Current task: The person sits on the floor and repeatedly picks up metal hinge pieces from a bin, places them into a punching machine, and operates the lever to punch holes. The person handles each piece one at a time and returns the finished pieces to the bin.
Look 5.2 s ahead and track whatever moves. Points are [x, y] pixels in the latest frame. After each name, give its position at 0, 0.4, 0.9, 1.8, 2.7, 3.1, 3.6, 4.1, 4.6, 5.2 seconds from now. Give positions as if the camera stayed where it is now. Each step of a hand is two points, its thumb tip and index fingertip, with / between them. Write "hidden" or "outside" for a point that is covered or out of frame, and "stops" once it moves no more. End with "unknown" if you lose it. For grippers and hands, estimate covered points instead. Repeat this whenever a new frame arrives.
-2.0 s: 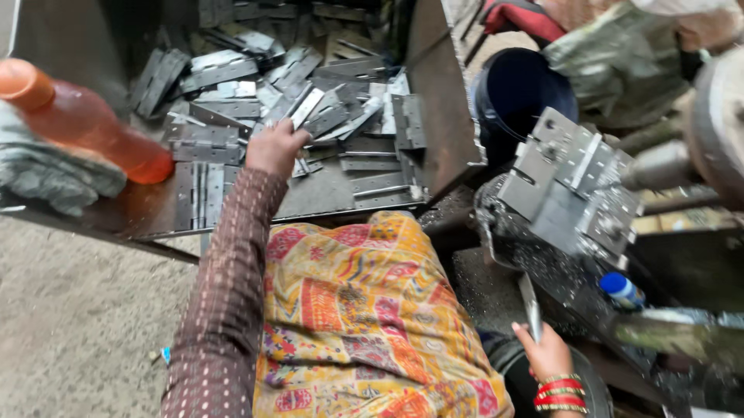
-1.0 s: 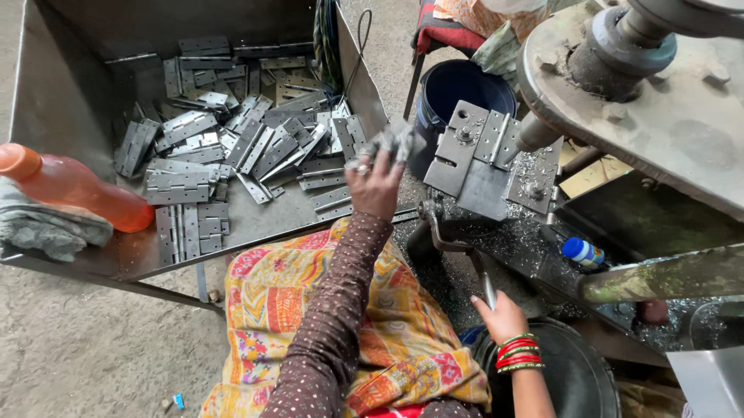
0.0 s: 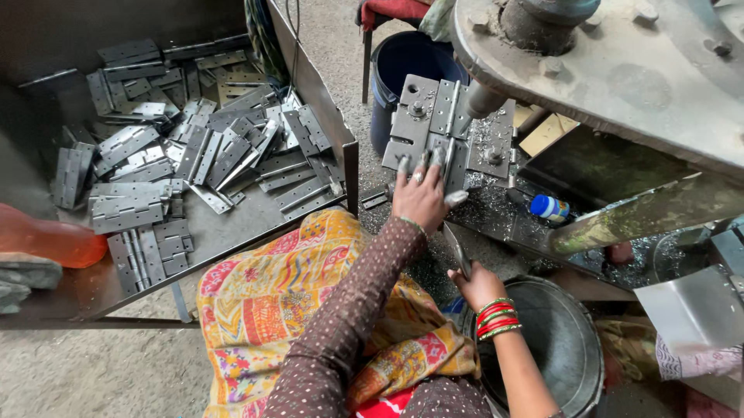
metal machine lever handle: [457, 251] [451, 257] [454, 252] [441, 258] [453, 255] [451, 257] [449, 259] [457, 247] [450, 255] [447, 258]
steel hinge: [446, 161] [449, 147] [447, 148] [447, 146] [451, 134] [454, 119] [453, 120] [453, 111] [457, 102] [452, 100]
left hand: [454, 199]/[437, 176] [446, 182]/[436, 165] [447, 177]/[437, 161] [441, 177]/[436, 160] [440, 167]/[437, 160] [445, 157]/[441, 151] [446, 155]/[442, 150] [439, 152]/[439, 148] [447, 139]/[443, 138] [444, 139]/[438, 140]
right hand: [451, 273]/[466, 274] [447, 276]/[461, 278] [448, 275]/[465, 283] [435, 277]/[448, 278] [445, 276]/[459, 281] [442, 277]/[454, 283] [443, 277]/[457, 284] [450, 274]/[469, 281] [445, 271]/[459, 276] [442, 276]/[455, 282]

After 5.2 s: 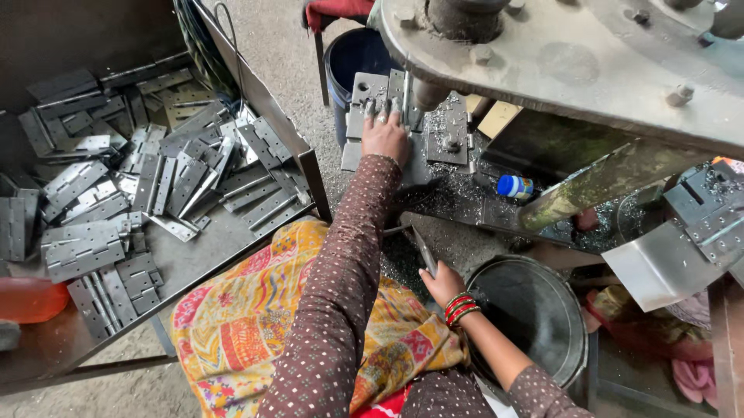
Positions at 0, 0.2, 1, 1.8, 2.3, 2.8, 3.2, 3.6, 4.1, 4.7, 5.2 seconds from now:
metal machine lever handle: [424, 252] [432, 240] [431, 248] [436, 237] [436, 231] [431, 232] [432, 235] [429, 244] [431, 240] [431, 250] [421, 247]
steel hinge: [405, 96] [407, 101] [411, 100] [429, 185] [402, 162] [391, 146] [404, 157] [411, 146] [409, 145] [411, 145] [400, 126]
left hand: [402, 136]/[397, 137] [398, 137]/[395, 141] [401, 134]/[399, 135] [408, 187]/[410, 177] [391, 163]/[388, 155] [407, 155]/[403, 139] [413, 186]/[393, 164] [407, 173]/[401, 161] [403, 170]/[399, 160] [402, 176]/[398, 167] [400, 156]/[395, 145]
right hand: [421, 271]/[435, 275] [426, 268]/[445, 272] [429, 267]/[442, 273] [446, 243]/[454, 236] [446, 245]/[455, 239] [446, 246]/[453, 238] [440, 249]/[450, 242] [427, 264]/[442, 259] [429, 263]/[442, 263] [428, 268]/[440, 269] [422, 266]/[434, 266]

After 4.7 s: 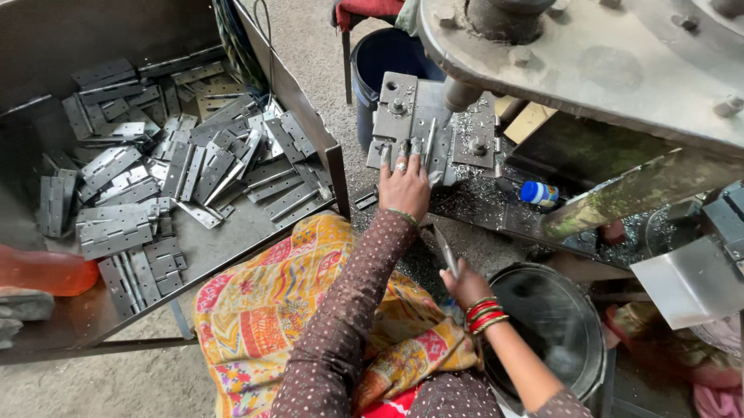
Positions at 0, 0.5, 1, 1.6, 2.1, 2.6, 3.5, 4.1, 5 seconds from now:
metal machine lever handle: [445, 251] [435, 248] [437, 252] [435, 254] [445, 255] [446, 247] [449, 237] [461, 229] [449, 244]
steel hinge: [430, 144] [419, 125] [425, 127] [429, 113] [431, 111] [428, 105] [434, 100] stops
steel hinge: [184, 171] [184, 171] [184, 171] [184, 171] [184, 171] [184, 171] [184, 171] [201, 166] [335, 103]
left hand: [419, 174]/[416, 165] [418, 154]/[414, 143] [417, 162]/[413, 155] [423, 146]/[420, 141] [421, 143]/[420, 140] [420, 144]/[418, 145] [259, 183]/[239, 162] [210, 190]/[199, 179] [310, 165]/[307, 132]
right hand: [441, 269]/[453, 270] [436, 266]/[448, 267] [429, 271]/[442, 272] [432, 267]/[446, 268] [439, 275]/[455, 282] [442, 271]/[454, 277] [444, 261]/[456, 266] [454, 252]/[463, 256] [443, 265]/[457, 271]

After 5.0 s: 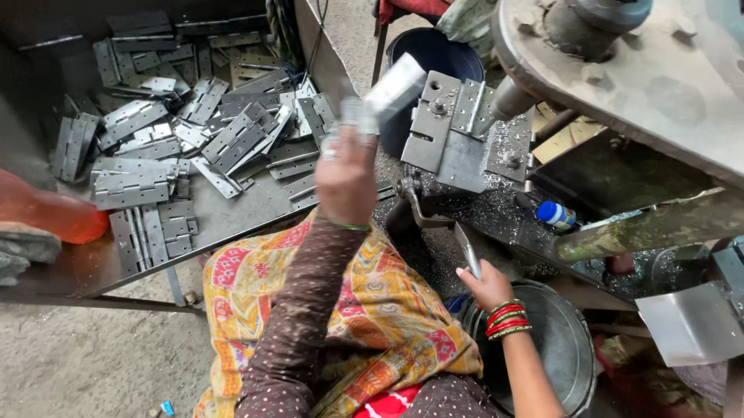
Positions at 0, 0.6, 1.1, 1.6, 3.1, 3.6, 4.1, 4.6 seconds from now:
metal machine lever handle: [467, 250] [472, 251] [469, 251] [473, 249] [462, 257] [455, 260] [450, 260] [468, 242]
steel hinge: [393, 91] [442, 150] [460, 161] [470, 158] [472, 134] [478, 122] [482, 108] [472, 152]
left hand: [356, 150]/[361, 116] [421, 193]/[436, 164] [466, 209]/[455, 185] [469, 202]/[458, 183] [458, 170]/[460, 157] [463, 163]/[461, 156] [465, 143]/[464, 141] [458, 198]/[462, 185]
right hand: [459, 269]/[471, 277] [461, 269]/[479, 273] [461, 269]/[477, 272] [463, 270]/[478, 271] [459, 276]/[472, 279] [450, 277]/[464, 279] [447, 277]/[460, 280] [479, 256]/[493, 251]

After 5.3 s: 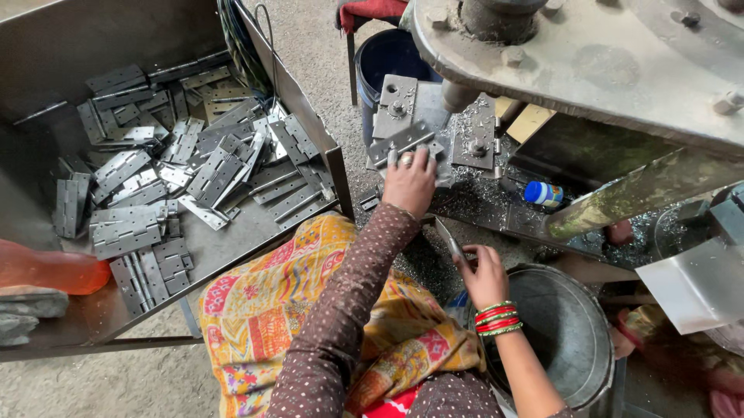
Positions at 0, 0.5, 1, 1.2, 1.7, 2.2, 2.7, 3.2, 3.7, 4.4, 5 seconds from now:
metal machine lever handle: [450, 240] [451, 243] [443, 257] [443, 252] [444, 256] [442, 257] [451, 245] [449, 249] [439, 254] [460, 231] [463, 229]
steel hinge: [405, 144] [430, 155] [430, 150] [428, 147] [432, 147] [430, 134] [433, 118] [433, 114] [428, 99] stops
steel hinge: [215, 176] [215, 176] [215, 176] [215, 176] [215, 176] [215, 176] [215, 176] [215, 176] [215, 176] [215, 176] [203, 164]
left hand: [430, 170]/[428, 153] [427, 194]/[421, 179] [430, 186]/[420, 173] [430, 185]/[421, 171] [424, 181]/[417, 171] [423, 163]/[420, 157] [429, 160]/[426, 154] [423, 156]/[422, 151] [418, 158]/[421, 158] [204, 190]/[196, 173] [220, 193]/[210, 186]
right hand: [455, 255]/[469, 250] [451, 258]/[467, 250] [438, 272]/[452, 274] [442, 271]/[455, 270] [435, 271]/[447, 271] [438, 272]/[452, 272] [449, 272]/[468, 276] [446, 269]/[461, 272] [437, 270]/[452, 271] [455, 254]/[466, 259] [457, 251]/[468, 257]

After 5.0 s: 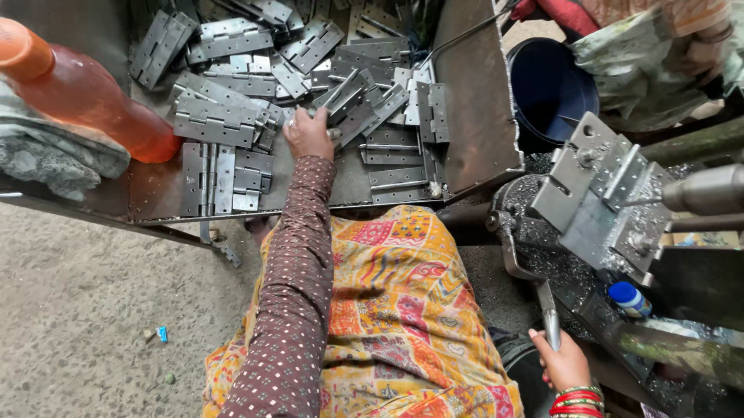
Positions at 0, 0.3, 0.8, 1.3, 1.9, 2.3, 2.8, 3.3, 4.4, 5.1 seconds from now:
metal machine lever handle: [549, 313] [539, 312] [529, 318] [527, 316] [496, 314] [508, 322] [514, 313] [513, 313] [497, 313] [537, 326]
steel hinge: [341, 95] [350, 106] [593, 226] [613, 251] [615, 246] [619, 225] [611, 217] [611, 213] [642, 194] [643, 315]
left hand: [326, 128]/[323, 116] [341, 148]/[343, 136] [559, 264]/[583, 229] [563, 270]/[563, 249] [563, 262]/[565, 246] [575, 240]/[573, 226] [567, 237]/[568, 224] [566, 234]/[563, 225] [589, 210]/[582, 206] [600, 297]/[604, 284]
right hand: [532, 332]/[535, 341] [524, 331]/[529, 338] [514, 336]/[526, 343] [512, 337]/[523, 340] [487, 329]/[497, 336] [496, 334]/[504, 342] [501, 334]/[507, 344] [500, 336]/[504, 347] [486, 325]/[494, 331] [525, 342]/[534, 348]

